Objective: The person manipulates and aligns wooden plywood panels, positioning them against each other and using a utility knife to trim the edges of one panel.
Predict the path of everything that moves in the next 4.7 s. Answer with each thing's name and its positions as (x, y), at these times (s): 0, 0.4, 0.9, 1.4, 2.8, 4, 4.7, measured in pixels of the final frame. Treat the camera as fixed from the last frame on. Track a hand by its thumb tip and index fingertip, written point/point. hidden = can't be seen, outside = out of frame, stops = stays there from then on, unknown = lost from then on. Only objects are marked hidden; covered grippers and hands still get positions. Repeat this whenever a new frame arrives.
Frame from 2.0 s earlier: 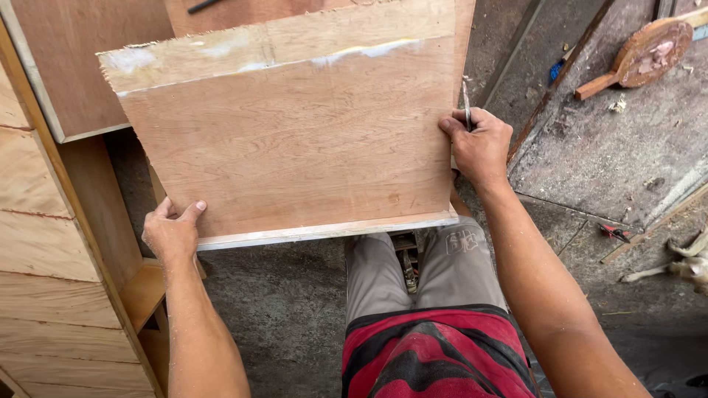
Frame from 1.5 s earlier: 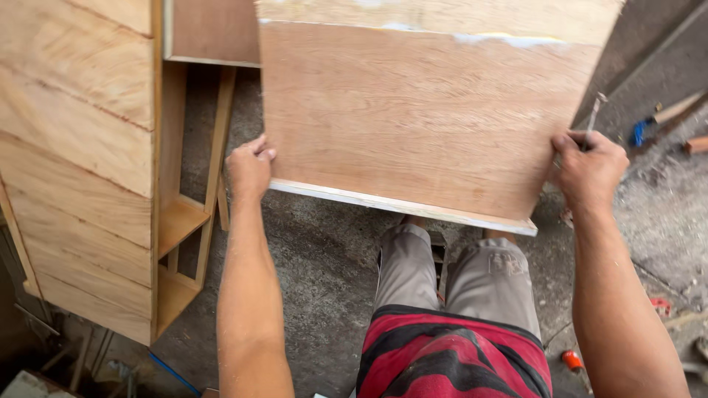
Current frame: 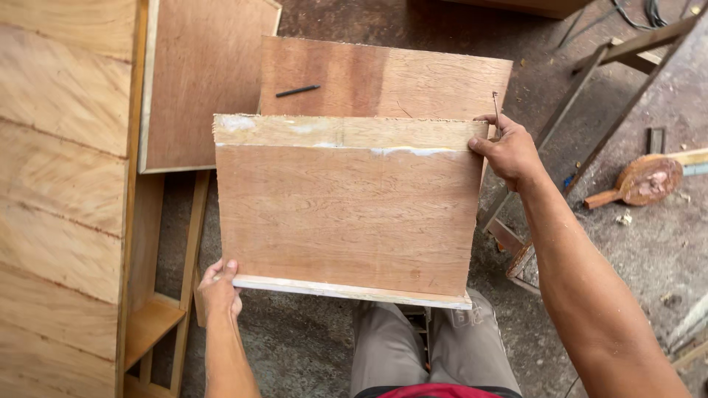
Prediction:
plywood panel with pale strip: (348, 205) (363, 198) (397, 174) (417, 180) (411, 175) (416, 164) (459, 186)
plywood drawer with white-edged front: (352, 293) (328, 291) (324, 225) (428, 241) (342, 188) (305, 194) (633, 103)
black-handled knife: (497, 116) (569, 224) (530, 299) (529, 290) (536, 231) (546, 186) (541, 237)
left hand: (233, 259)/(227, 254) (236, 221)/(226, 207) (282, 111)/(276, 93) (330, 197)/(270, 163) (340, 217)/(278, 186) (380, 229)/(335, 203) (459, 279)/(430, 228)
right hand: (469, 140)/(474, 121) (527, 235)/(540, 219) (516, 281)/(527, 272) (518, 288)/(525, 277) (518, 237)/(527, 217) (516, 202)/(522, 192) (527, 254)/(525, 244)

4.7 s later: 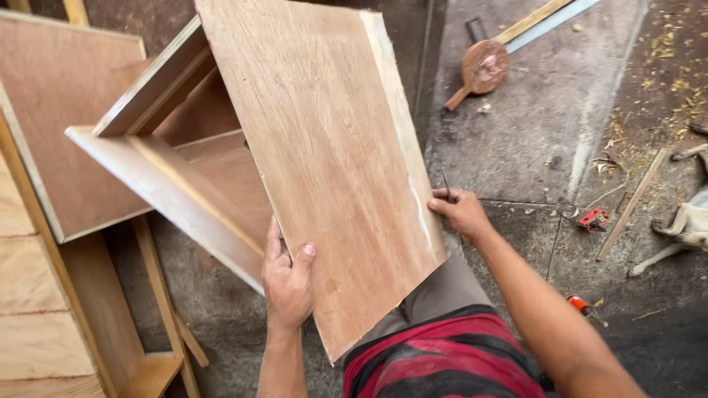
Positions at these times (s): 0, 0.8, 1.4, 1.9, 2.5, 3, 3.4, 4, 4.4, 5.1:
plywood panel with pale strip: (332, 166) (431, 111) (429, 111) (429, 115) (457, 121) (500, 129) (488, 128) (484, 121) (494, 118) (531, 106)
black-handled knife: (447, 188) (531, 73) (530, 123) (535, 86) (533, 174) (531, 152) (553, 150) (531, 150) (523, 158) (596, 132)
round wooden paddle with pink putty: (483, 67) (483, 67) (483, 67) (498, 91) (541, 113) stops
left hand: (311, 246)/(284, 211) (404, 227)/(382, 184) (397, 235)/(377, 195) (397, 236)/(379, 196) (414, 237)/(399, 193) (439, 246)/(449, 204) (431, 241)/(436, 197) (426, 241)/(430, 198) (436, 233)/(440, 188) (450, 236)/(469, 196)
right hand: (437, 207)/(437, 198) (522, 78)/(519, 79) (530, 128)/(529, 117) (527, 91)/(524, 100) (532, 184)/(538, 173) (526, 164)/(530, 153) (550, 161)/(556, 148) (529, 165)/(533, 152) (523, 171)/(523, 160) (590, 157)/(596, 138)

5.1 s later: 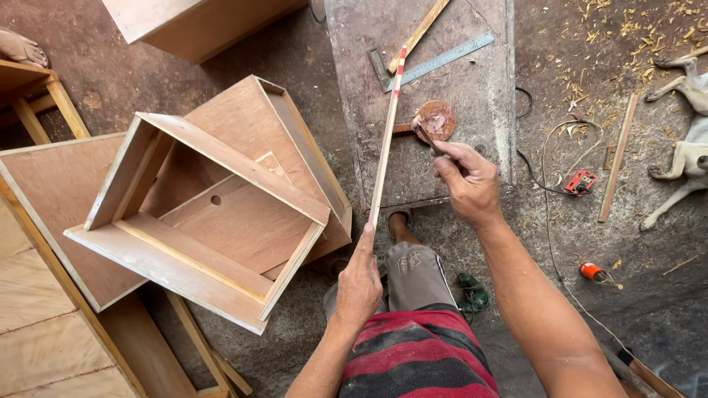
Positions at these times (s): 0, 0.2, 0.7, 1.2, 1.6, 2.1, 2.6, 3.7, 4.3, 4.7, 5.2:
plywood panel with pale strip: (386, 138) (386, 145) (384, 150) (384, 154) (384, 152) (384, 149) (381, 146) stops
black-handled knife: (431, 142) (424, 116) (422, 96) (430, 87) (434, 78) (430, 102) (419, 104) (418, 117) (420, 129) (415, 145) (434, 104)
right hand: (438, 161)/(434, 145) (425, 131)/(424, 113) (420, 110)/(420, 90) (433, 98)/(428, 80) (434, 87)/(430, 73) (433, 112)/(426, 98) (417, 117)/(417, 101) (417, 127)/(417, 110) (426, 135)/(416, 123) (417, 159)/(412, 144) (429, 120)/(429, 100)

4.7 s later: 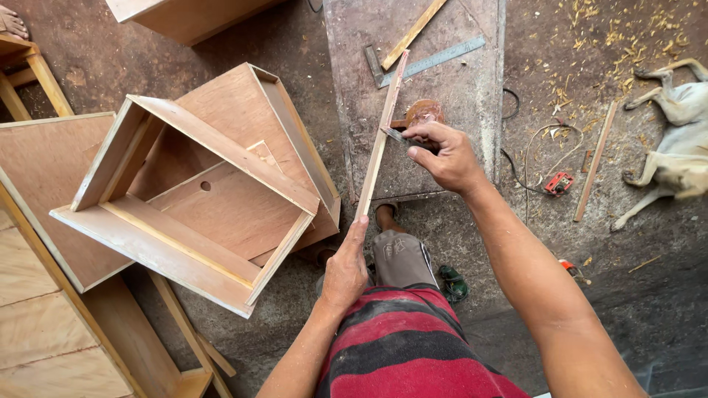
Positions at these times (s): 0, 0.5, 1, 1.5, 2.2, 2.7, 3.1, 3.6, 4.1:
black-handled knife: (409, 139) (430, 100) (414, 145) (418, 156) (411, 149) (408, 134) (412, 173) (417, 145) (409, 185)
right hand: (411, 153)/(407, 138) (424, 115)/(425, 96) (421, 159)/(412, 144) (424, 166)/(417, 152) (414, 164)/(410, 148) (413, 144)/(405, 130) (416, 182)/(410, 166) (422, 154)/(417, 138) (415, 191)/(407, 179)

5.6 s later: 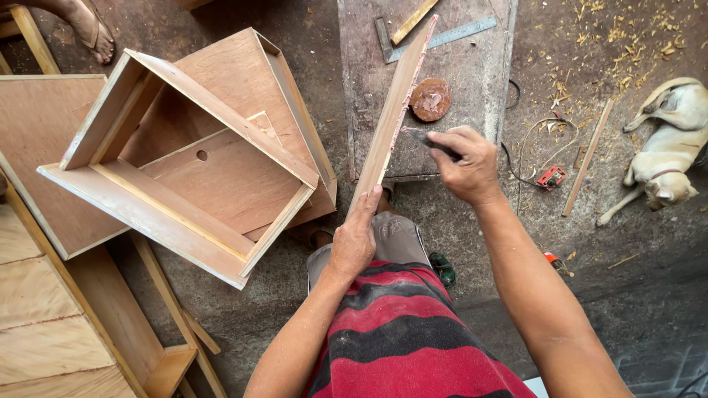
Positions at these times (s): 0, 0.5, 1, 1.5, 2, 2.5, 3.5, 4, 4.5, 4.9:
black-handled knife: (431, 142) (413, 166) (398, 162) (404, 146) (409, 147) (446, 127) (403, 158) (405, 173) (426, 176) (391, 182)
left hand: (365, 218)/(374, 182) (366, 216)/(372, 180) (366, 217)/(359, 179) (367, 220)/(361, 180) (361, 219)/(358, 182) (361, 213)/(358, 178) (367, 210)/(365, 174) (368, 210)/(366, 174) (365, 209)/(365, 172) (362, 204)/(359, 171)
right hand: (434, 150)/(433, 133) (422, 174)/(414, 161) (401, 178)/(402, 160) (411, 160)/(407, 151) (415, 165)/(411, 147) (452, 147)/(449, 132) (428, 169)/(409, 158) (417, 183)/(408, 172) (430, 178)/(424, 162) (410, 192)/(400, 182)

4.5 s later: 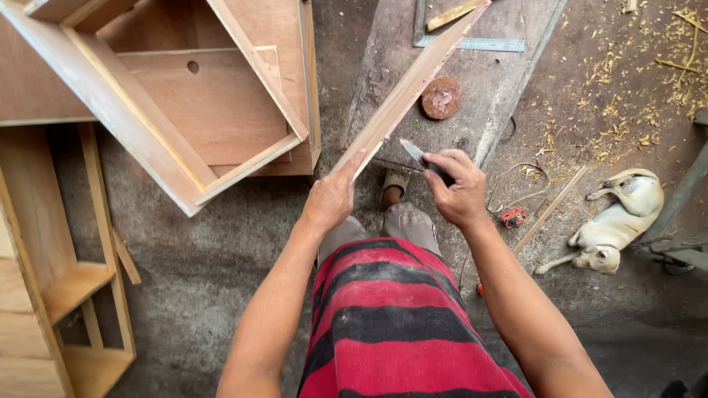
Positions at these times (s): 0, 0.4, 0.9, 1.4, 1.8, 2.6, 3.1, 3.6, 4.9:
plywood panel with pale strip: (405, 93) (402, 81) (400, 80) (400, 83) (400, 84) (398, 84) (404, 84) (400, 87) (391, 129)
black-handled knife: (425, 160) (388, 156) (387, 153) (393, 153) (409, 144) (383, 159) (389, 158) (399, 153) (525, 93)
left hand: (349, 178)/(361, 139) (348, 172)/(356, 136) (348, 173)/(355, 138) (347, 175)/(355, 140) (347, 172)/(353, 138) (346, 172)/(354, 137) (346, 176)/(355, 141) (346, 177)/(355, 142) (372, 197)/(377, 167)
right hand: (427, 163)/(428, 145) (404, 172)/(397, 159) (396, 170)/(391, 154) (406, 165)/(396, 151) (413, 155)/(408, 140) (390, 170)/(385, 154) (396, 170)/(388, 157) (408, 165)/(399, 153) (532, 98)/(524, 79)

